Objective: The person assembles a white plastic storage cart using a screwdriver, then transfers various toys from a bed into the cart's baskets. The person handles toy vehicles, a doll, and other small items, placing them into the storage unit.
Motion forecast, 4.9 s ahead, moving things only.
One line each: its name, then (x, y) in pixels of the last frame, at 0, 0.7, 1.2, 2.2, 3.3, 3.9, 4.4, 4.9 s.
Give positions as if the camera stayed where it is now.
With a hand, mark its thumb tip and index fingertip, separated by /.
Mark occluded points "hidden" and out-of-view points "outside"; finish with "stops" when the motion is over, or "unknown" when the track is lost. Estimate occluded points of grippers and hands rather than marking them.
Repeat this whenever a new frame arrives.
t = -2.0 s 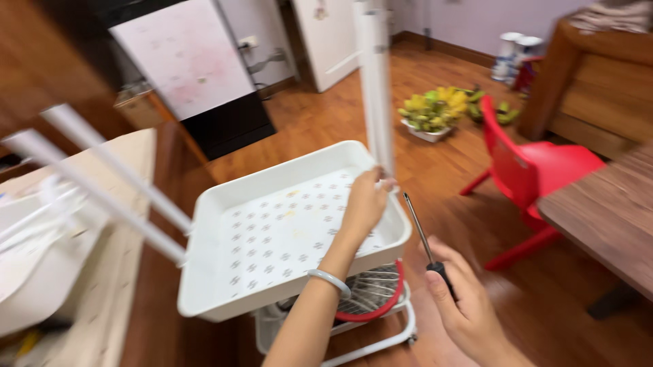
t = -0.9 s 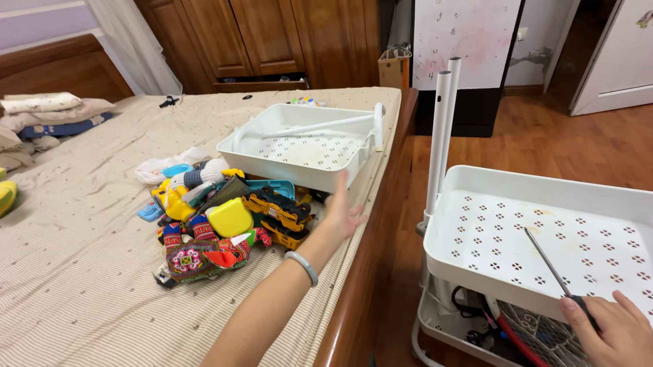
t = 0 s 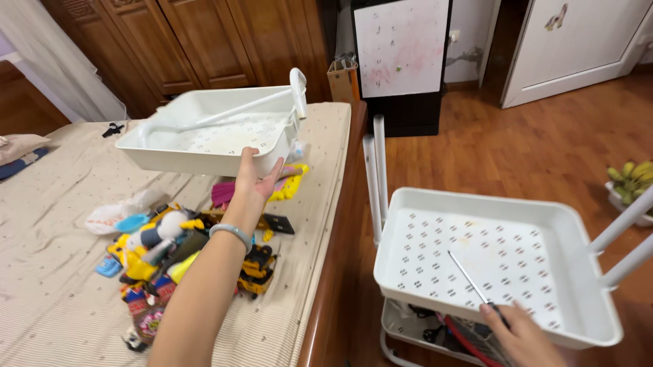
white storage cart: (488, 267) (452, 224) stops
black and orange screwdriver: (490, 306) (546, 140) (583, 162) outside outside outside outside (607, 212)
white plastic basket with curved handle: (214, 133) (257, 60) (403, 54) (558, 123) (593, 120) (570, 136) (575, 128) (571, 71)
left hand: (255, 147)/(261, 153) (358, 100)/(363, 102) (547, 131)/(514, 126) (396, 96)/(370, 132) (400, 89)/(394, 101) (394, 81)/(395, 103) (391, 79)/(394, 104) (350, 38)/(356, 63)
right hand: (484, 309)/(487, 313) (527, 78)/(531, 107) (552, 107)/(591, 97) outside outside outside outside outside

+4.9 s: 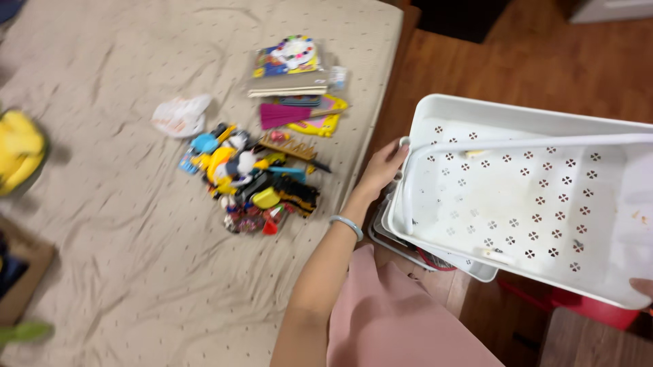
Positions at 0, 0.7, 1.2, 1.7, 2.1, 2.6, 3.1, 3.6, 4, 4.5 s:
black and orange screwdriver: (501, 251) (366, 196) (275, 242) (252, 278) stops
white plastic basket with curved handle: (525, 199) (281, 241) (233, 289) (228, 322) (213, 313) stops
yellow toy crane truck: (296, 194) (296, 194) (296, 194) (296, 194) (296, 194) (296, 194) (296, 194) (305, 172) (315, 192) (320, 203)
yellow square case: (265, 199) (265, 199) (265, 199) (265, 199) (265, 199) (265, 199) (265, 199) (265, 199) (265, 197) (259, 186)
left hand: (405, 151)/(405, 144) (190, 322)/(175, 318) (164, 363)/(155, 364) outside (222, 284)/(209, 281) (272, 216)/(269, 209) (283, 211)/(281, 207) (302, 190)/(295, 192) (272, 199)/(287, 198) (252, 191)/(270, 178)
right hand: (604, 273)/(619, 273) (354, 227)/(355, 219) (265, 257)/(267, 247) (238, 283)/(243, 276) (281, 204)/(292, 178) (295, 196)/(308, 169) (318, 187)/(328, 170) (307, 186)/(317, 164) (320, 188)/(319, 192) (330, 196)/(323, 204)

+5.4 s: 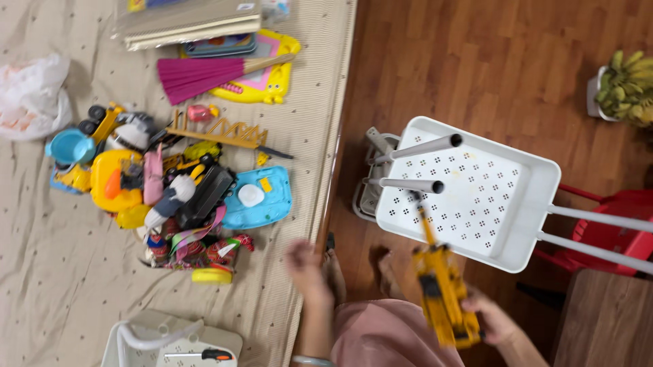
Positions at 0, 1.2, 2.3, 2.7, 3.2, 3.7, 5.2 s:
yellow toy crane truck: (443, 291) (412, 189) stops
flat blue plastic toy: (255, 198) (255, 198) (333, 230) (441, 230) (450, 199) stops
black and grey toy truck: (207, 196) (207, 196) (207, 196) (207, 196) (252, 191) (242, 202) (498, 221)
colorful fabric horse: (189, 252) (189, 252) (189, 252) (189, 252) (189, 252) (189, 252) (191, 235)
left hand: (311, 249)/(300, 241) (399, 216)/(376, 194) (322, 255)/(322, 246) (270, 216)/(261, 190) (260, 206)/(249, 180) (265, 199)/(237, 184) (208, 226)/(160, 244)
right hand: (461, 301)/(436, 280) (425, 207)/(423, 203) (372, 233)/(371, 219) (472, 251)/(466, 244) (452, 226)/(456, 225) (382, 245)/(398, 207) (472, 238)/(484, 231)

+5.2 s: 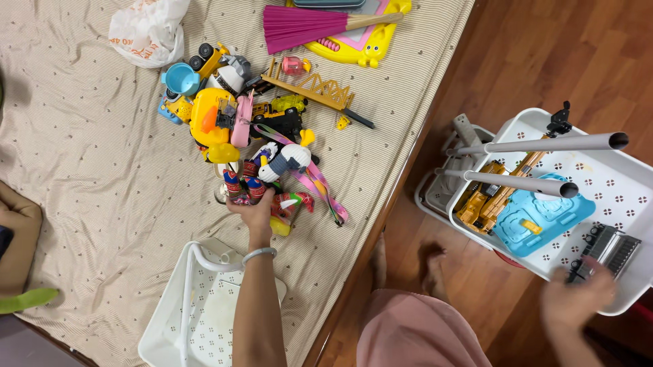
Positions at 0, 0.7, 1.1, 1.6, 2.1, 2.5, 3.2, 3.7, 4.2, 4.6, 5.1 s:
colorful fabric horse: (255, 194) (358, 266) (642, 238) (637, 195) (650, 191) stops
translucent yellow plastic toy: (222, 154) (222, 154) (222, 154) (222, 154) (222, 154) (222, 154) (240, 179) (438, 211) (549, 206) (534, 151) (534, 151)
white and navy plush duck: (286, 161) (286, 161) (286, 161) (286, 161) (286, 161) (286, 161) (286, 161) (286, 161) (306, 165) (291, 170) (476, 245)
left hand: (271, 189)/(227, 196) (373, 280)/(353, 245) (492, 271)/(496, 237) (395, 236)/(388, 216) (347, 191)/(315, 173) (276, 145)/(229, 129) (253, 179)/(230, 174) (349, 203)/(328, 183) (309, 182)/(294, 158) (295, 184)/(279, 167) (470, 274)/(458, 239)
right hand: (563, 270)/(584, 266) (406, 293)/(397, 257) (610, 265)/outside (644, 224)/outside (500, 253)/(508, 252) (398, 233)/(400, 217) (382, 203)/(386, 184) (438, 206)/(452, 199) (548, 191)/(556, 194) (573, 165)/(577, 163) (473, 243)/(496, 232)

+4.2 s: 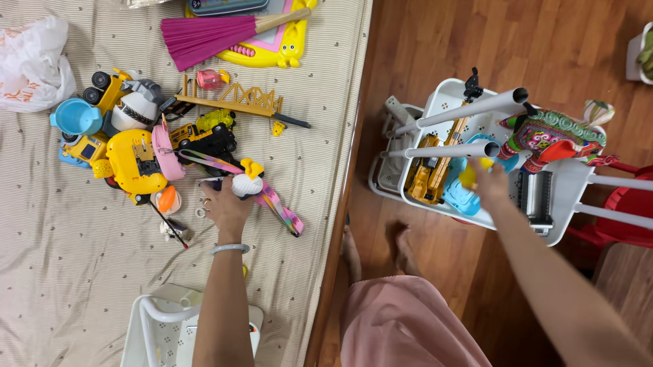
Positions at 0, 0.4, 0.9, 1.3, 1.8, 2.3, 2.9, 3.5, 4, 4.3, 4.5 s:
translucent yellow plastic toy: (475, 171) (449, 120) stops
white and navy plush duck: (245, 183) (229, 192) (423, 224) (521, 192) stops
pink purse with strap: (166, 152) (166, 152) (166, 152) (166, 152) (169, 150) (153, 196) (327, 260) (528, 136) (484, 130) stops
yellow toy carrier trailer: (233, 101) (233, 101) (233, 101) (233, 101) (233, 101) (233, 101) (233, 101) (233, 101) (233, 101) (237, 95) (246, 108)
left hand: (253, 200)/(231, 179) (237, 206)/(215, 193) (424, 253)/(406, 223) (339, 207)/(315, 193) (258, 207)/(256, 203) (15, 268)/(21, 259) (374, 301)/(379, 283) (504, 179)/(502, 172) (335, 165)/(320, 162) (285, 101)/(255, 103) (282, 133)/(270, 123)
right hand: (471, 158)/(478, 159) (486, 131)/(489, 129) (422, 221)/(439, 206) (516, 183)/(543, 184) (426, 223)/(440, 204) (312, 199)/(313, 172) (335, 263)/(327, 236) (510, 154)/(520, 145) (466, 189)/(490, 174) (425, 213)/(442, 197) (415, 201)/(428, 187)

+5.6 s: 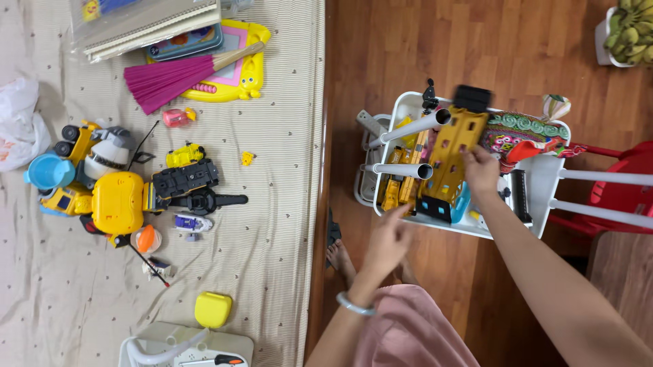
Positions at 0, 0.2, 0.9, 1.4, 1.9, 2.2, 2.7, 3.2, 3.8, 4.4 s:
yellow toy carrier trailer: (453, 155) (441, 160) (439, 155) stops
yellow and black toy truck cab: (185, 180) (185, 180) (185, 180) (170, 176) (171, 250) (193, 290) (236, 280) (431, 244) (475, 202) (489, 171)
small yellow-green toy car: (185, 156) (185, 156) (185, 156) (162, 151) (141, 237) (177, 259) (244, 249) (446, 224) (502, 179) (516, 169)
tiny yellow toy figure: (247, 158) (247, 158) (247, 158) (247, 158) (267, 173) (279, 183) (299, 199) (506, 220) hidden hidden
small pink toy bottle: (178, 117) (178, 117) (178, 117) (178, 117) (178, 117) (175, 122) (290, 184) (516, 206) hidden hidden
left hand: (406, 228)/(405, 205) (346, 239)/(345, 220) (196, 174)/(192, 128) (195, 190)/(164, 134) (156, 257)/(127, 249) (157, 311)/(176, 265) (200, 285)/(234, 239) (433, 219)/(433, 208) (488, 181)/(478, 175) (489, 182)/(482, 163)
right hand: (462, 153)/(465, 150) (451, 156)/(458, 153) (448, 216)/(465, 209) (251, 170)/(241, 145) (193, 99)/(188, 94) (181, 135)/(182, 115) (288, 178)/(292, 183) (531, 195)/(512, 199) (544, 178)/(530, 179) (476, 206)/(483, 189)

